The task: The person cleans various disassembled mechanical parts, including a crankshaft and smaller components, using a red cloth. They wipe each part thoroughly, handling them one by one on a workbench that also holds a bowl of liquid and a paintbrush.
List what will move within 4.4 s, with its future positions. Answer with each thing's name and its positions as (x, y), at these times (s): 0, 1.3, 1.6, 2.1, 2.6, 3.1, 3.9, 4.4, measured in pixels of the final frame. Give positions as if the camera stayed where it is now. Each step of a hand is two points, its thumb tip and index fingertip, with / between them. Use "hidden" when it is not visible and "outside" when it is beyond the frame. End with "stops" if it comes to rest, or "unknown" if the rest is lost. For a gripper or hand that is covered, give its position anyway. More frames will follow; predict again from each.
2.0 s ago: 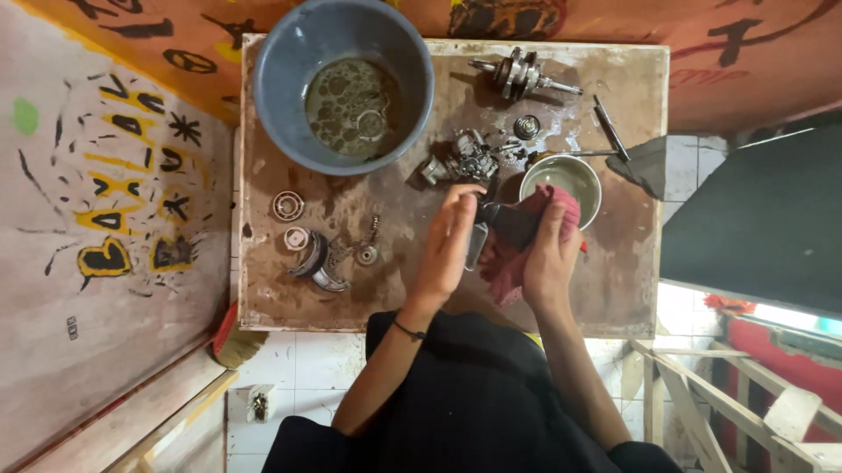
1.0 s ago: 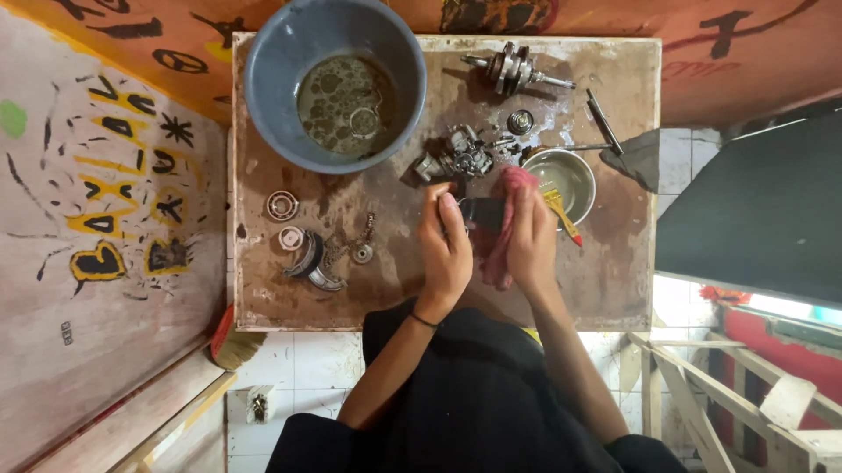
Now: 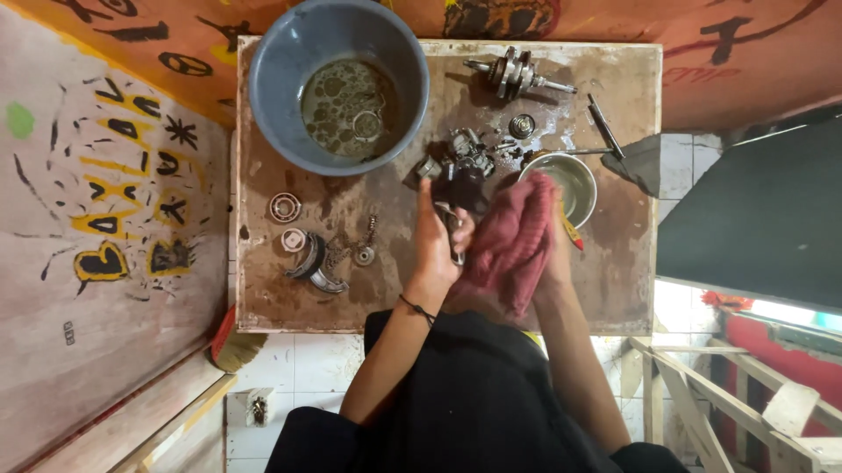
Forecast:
red cloth: (513, 240) (503, 244) (518, 252) (513, 240) (509, 232) (504, 223) (481, 248) (487, 238)
black bracket with silver lever: (459, 210) (477, 202) (472, 210) (472, 190) (523, 189) (547, 171) (486, 228) (526, 209)
left hand: (424, 183)/(457, 209) (450, 178)/(462, 173) (454, 188)/(476, 191) (428, 179)/(472, 208) (514, 214)/(510, 180) (442, 242)/(462, 241) (450, 169)/(493, 177) (442, 190)/(470, 175)
right hand: (561, 192)/(528, 182) (516, 209)/(509, 225) (529, 200)/(518, 199) (547, 198)/(525, 193) (538, 209)/(514, 194) (584, 194)/(539, 176) (503, 244)/(495, 230) (560, 217)/(536, 195)

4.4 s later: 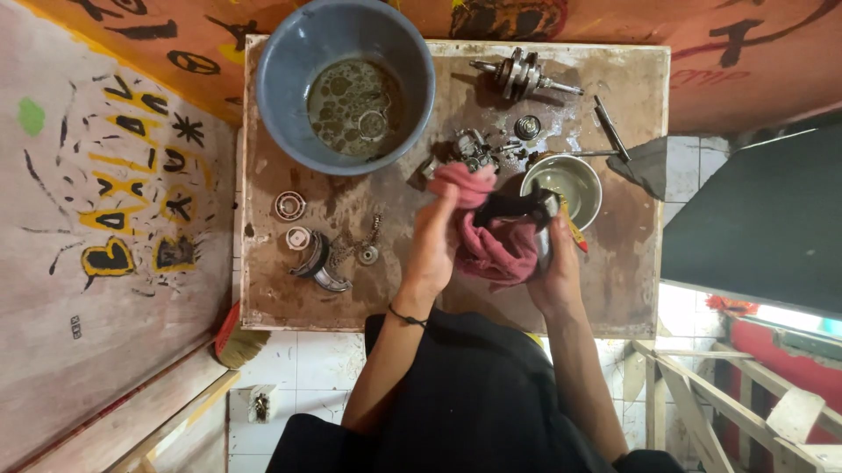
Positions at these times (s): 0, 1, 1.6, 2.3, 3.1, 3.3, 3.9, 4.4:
red cloth: (489, 239) (494, 232) (505, 227) (492, 252) (502, 234) (502, 240) stops
black bracket with silver lever: (529, 210) (545, 204) (540, 208) (523, 209) (546, 201) (541, 206) stops
left hand: (445, 190)/(473, 175) (487, 217)/(485, 198) (499, 199)/(491, 184) (487, 185)/(485, 191) (502, 211)/(495, 204) (493, 199)/(487, 192) (494, 213)/(493, 203) (481, 203)/(485, 214)
right hand: (563, 218)/(539, 196) (573, 222)/(553, 208) (559, 226)/(535, 204) (543, 223)/(525, 203) (564, 229)/(549, 212) (556, 233)/(540, 214) (565, 228)/(548, 209) (565, 224)/(528, 203)

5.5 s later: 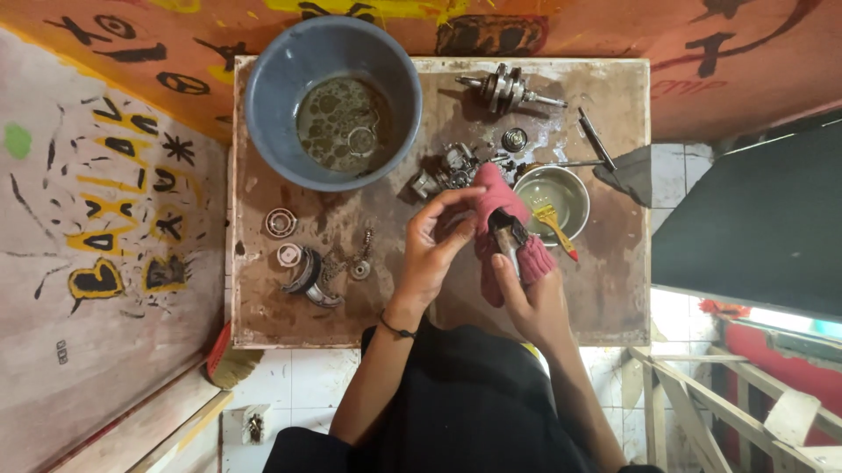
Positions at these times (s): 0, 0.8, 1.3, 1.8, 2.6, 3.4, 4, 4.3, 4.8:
red cloth: (504, 213) (525, 233) (471, 222) (525, 249) (477, 232) (520, 240) (528, 247) (498, 300) (492, 279)
black bracket with silver lever: (505, 233) (500, 248) (500, 253) (510, 274) (488, 261) (503, 246) (494, 274) (531, 278) (528, 241)
left hand: (479, 216)/(480, 191) (477, 244)/(484, 222) (451, 243)/(456, 223) (497, 260)/(502, 241) (434, 210)/(456, 211) (484, 245)/(487, 232) (475, 247)/(484, 244) (481, 276)/(502, 257) (470, 225)/(461, 217)
right hand: (497, 259)/(497, 236) (488, 273)/(494, 245) (495, 284)/(495, 265) (499, 282)/(512, 273) (492, 282)/(486, 270) (492, 284)/(510, 265) (485, 307)/(498, 277) (550, 307)/(529, 273) (545, 267)/(531, 246)

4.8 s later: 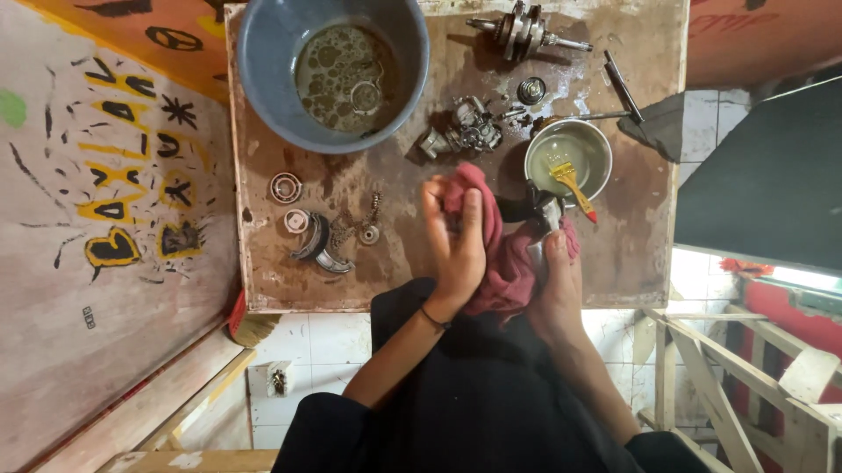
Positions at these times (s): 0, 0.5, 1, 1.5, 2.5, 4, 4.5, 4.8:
red cloth: (500, 252) (511, 251) (522, 226) (522, 232) (518, 233) (525, 231) (504, 224) (507, 242)
black bracket with silver lever: (539, 210) (559, 196) (620, 172) (642, 229) (549, 191) (552, 176) (550, 192) (549, 193)
left hand: (475, 194)/(466, 186) (466, 210)/(484, 187) (439, 205)/(471, 176) (409, 162)/(412, 139) (480, 210)/(499, 175) (485, 213)/(499, 160) (443, 170)/(449, 142) (471, 184)/(468, 160)
right hand: (558, 238)/(543, 214) (609, 217)/(543, 200) (662, 208)/(598, 181) (685, 263)/(649, 225) (587, 214)/(575, 192) (598, 198)/(583, 180) (585, 219)/(576, 196) (580, 211)/(567, 195)

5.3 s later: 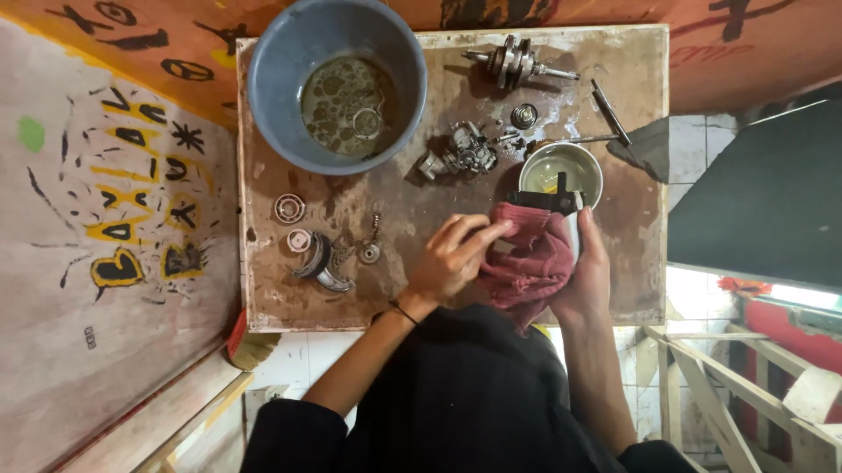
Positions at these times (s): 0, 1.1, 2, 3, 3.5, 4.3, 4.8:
red cloth: (526, 260) (493, 261) (516, 286) (508, 205) (516, 208) (557, 198) (544, 178)
black bracket with silver lever: (558, 206) (539, 216) (509, 228) (500, 255) (503, 256) (520, 244) (517, 235)
left hand: (488, 243)/(507, 226) (474, 213)/(474, 210) (528, 255)/(510, 209) (486, 228)/(514, 251) (500, 236)/(522, 269) (549, 275)/(541, 251) (537, 285)/(537, 257)
right hand: (590, 211)/(555, 202) (555, 246)/(542, 226) (556, 234)/(530, 221) (520, 227)/(507, 204) (516, 222)/(501, 215) (601, 182)/(585, 196) (626, 159)/(566, 160)

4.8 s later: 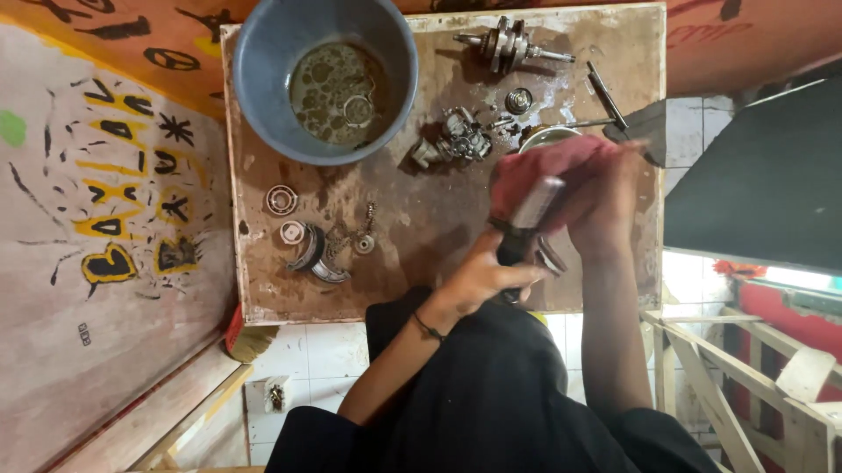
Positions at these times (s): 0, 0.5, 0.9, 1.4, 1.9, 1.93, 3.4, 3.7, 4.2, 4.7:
red cloth: (553, 171) (514, 213) (502, 202) (519, 206) (494, 211) (489, 212) (509, 280) (521, 289) (515, 266) (510, 257)
black bracket with silver lever: (524, 229) (510, 247) (465, 247) (436, 202) (435, 194) (429, 195) (348, 218) (346, 214) (328, 233) (328, 233)
left hand: (543, 280)/(544, 252) (527, 287)/(520, 273) (494, 236)/(482, 226) (434, 188)/(470, 160) (421, 181)/(452, 150) (416, 180)/(451, 150) (354, 226)/(346, 225) (348, 219)/(321, 195) (515, 118)/(515, 106) (509, 107)/(515, 90)
right hand: (639, 151)/(576, 152) (536, 238)/(525, 219) (498, 234)/(486, 206) (577, 249)/(514, 211) (459, 254)/(460, 220) (458, 256)/(459, 219) (561, 246)/(537, 258) (578, 262)/(554, 271) (558, 255)/(533, 246) (559, 247)/(522, 244)

